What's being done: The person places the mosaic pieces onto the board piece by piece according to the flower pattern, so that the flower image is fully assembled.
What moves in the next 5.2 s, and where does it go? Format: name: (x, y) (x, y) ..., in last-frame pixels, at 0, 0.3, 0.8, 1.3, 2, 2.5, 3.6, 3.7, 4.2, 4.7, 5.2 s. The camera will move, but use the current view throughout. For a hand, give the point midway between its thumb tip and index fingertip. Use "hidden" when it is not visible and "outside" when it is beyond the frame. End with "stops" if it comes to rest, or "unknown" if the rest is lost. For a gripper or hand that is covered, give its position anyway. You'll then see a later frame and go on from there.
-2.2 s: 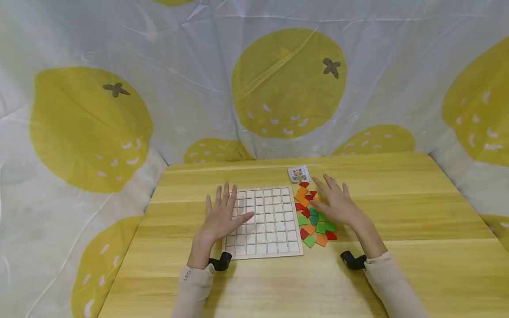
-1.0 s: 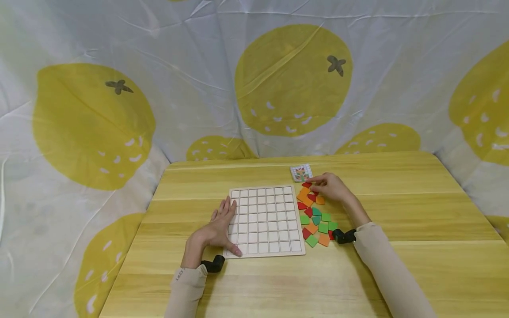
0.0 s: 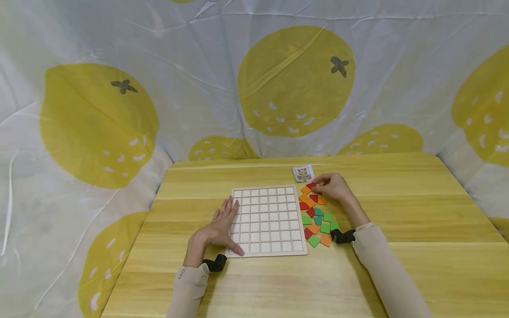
red quarter-circle tile: (311, 185) (312, 185) (312, 185) (288, 193) (273, 198) stops
right hand: (308, 187) (309, 186) (309, 186) (284, 193) (268, 199) (269, 199) (305, 181) (304, 182) (312, 188) (317, 190) (318, 192)

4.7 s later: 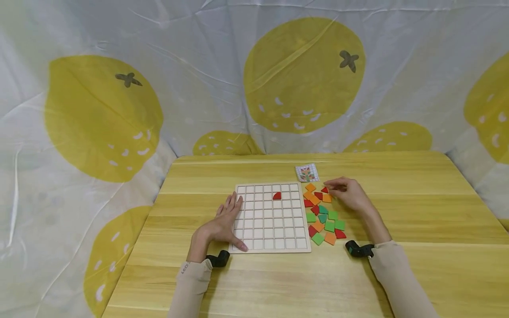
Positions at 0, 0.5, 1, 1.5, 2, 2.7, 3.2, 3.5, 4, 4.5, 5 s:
red triangle tile: (325, 190) (326, 190) (329, 187) (325, 186) (281, 191) (268, 195) stops
right hand: (323, 188) (323, 190) (326, 188) (322, 188) (279, 193) (263, 197) (264, 196) (263, 195) (269, 189) (308, 189) (315, 196)

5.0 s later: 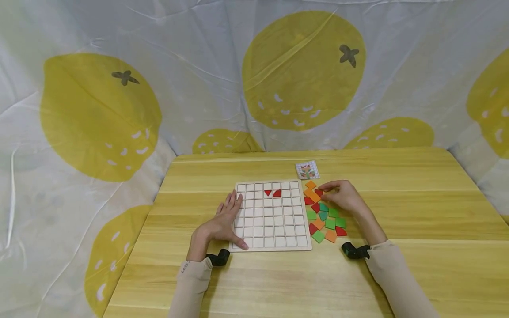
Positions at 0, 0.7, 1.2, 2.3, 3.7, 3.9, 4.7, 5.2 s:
red quarter-circle tile: (319, 193) (319, 192) (316, 191) (315, 192) (275, 192) (263, 191) (259, 194) (258, 194)
right hand: (315, 193) (315, 194) (311, 193) (309, 195) (270, 195) (258, 194) (255, 195) (254, 196)

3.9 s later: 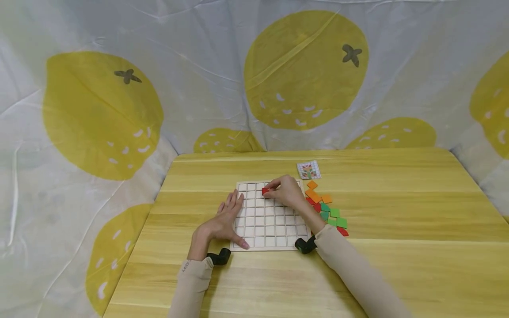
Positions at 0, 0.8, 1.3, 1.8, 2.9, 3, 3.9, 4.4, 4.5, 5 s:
orange square tile: (326, 199) (326, 199) (326, 199) (326, 199) (328, 198) (328, 198) (325, 194) (316, 193) (309, 194) (284, 200)
right hand: (259, 194) (256, 195) (255, 195) (279, 190) (322, 200) (322, 201) (322, 198) (312, 195) (305, 196) (279, 201)

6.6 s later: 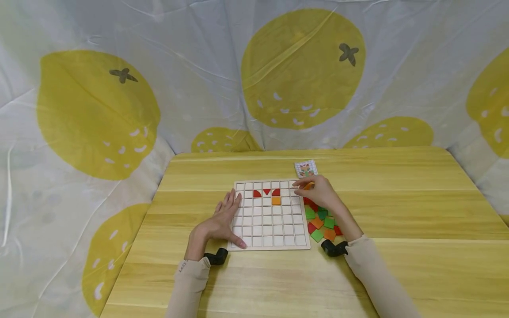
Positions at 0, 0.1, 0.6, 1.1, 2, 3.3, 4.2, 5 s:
orange square tile: (310, 184) (310, 184) (310, 184) (312, 186) (313, 187) (314, 186) (278, 199) (268, 201)
right hand: (289, 190) (296, 188) (305, 186) (307, 186) (308, 187) (311, 189) (274, 200) (264, 202)

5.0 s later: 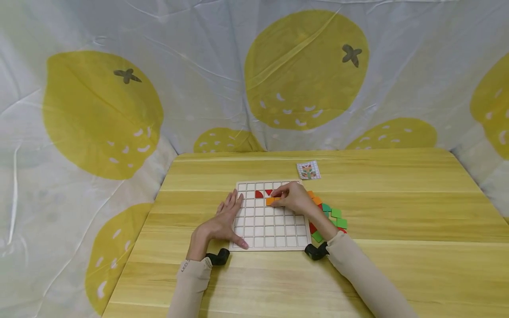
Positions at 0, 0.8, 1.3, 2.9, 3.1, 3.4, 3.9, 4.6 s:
orange square tile: (311, 194) (311, 194) hidden (309, 194) (309, 194) (309, 194) (305, 191) (264, 201)
right hand: (266, 202) (263, 204) (286, 195) (304, 196) (305, 196) (305, 195) (301, 193) (261, 203)

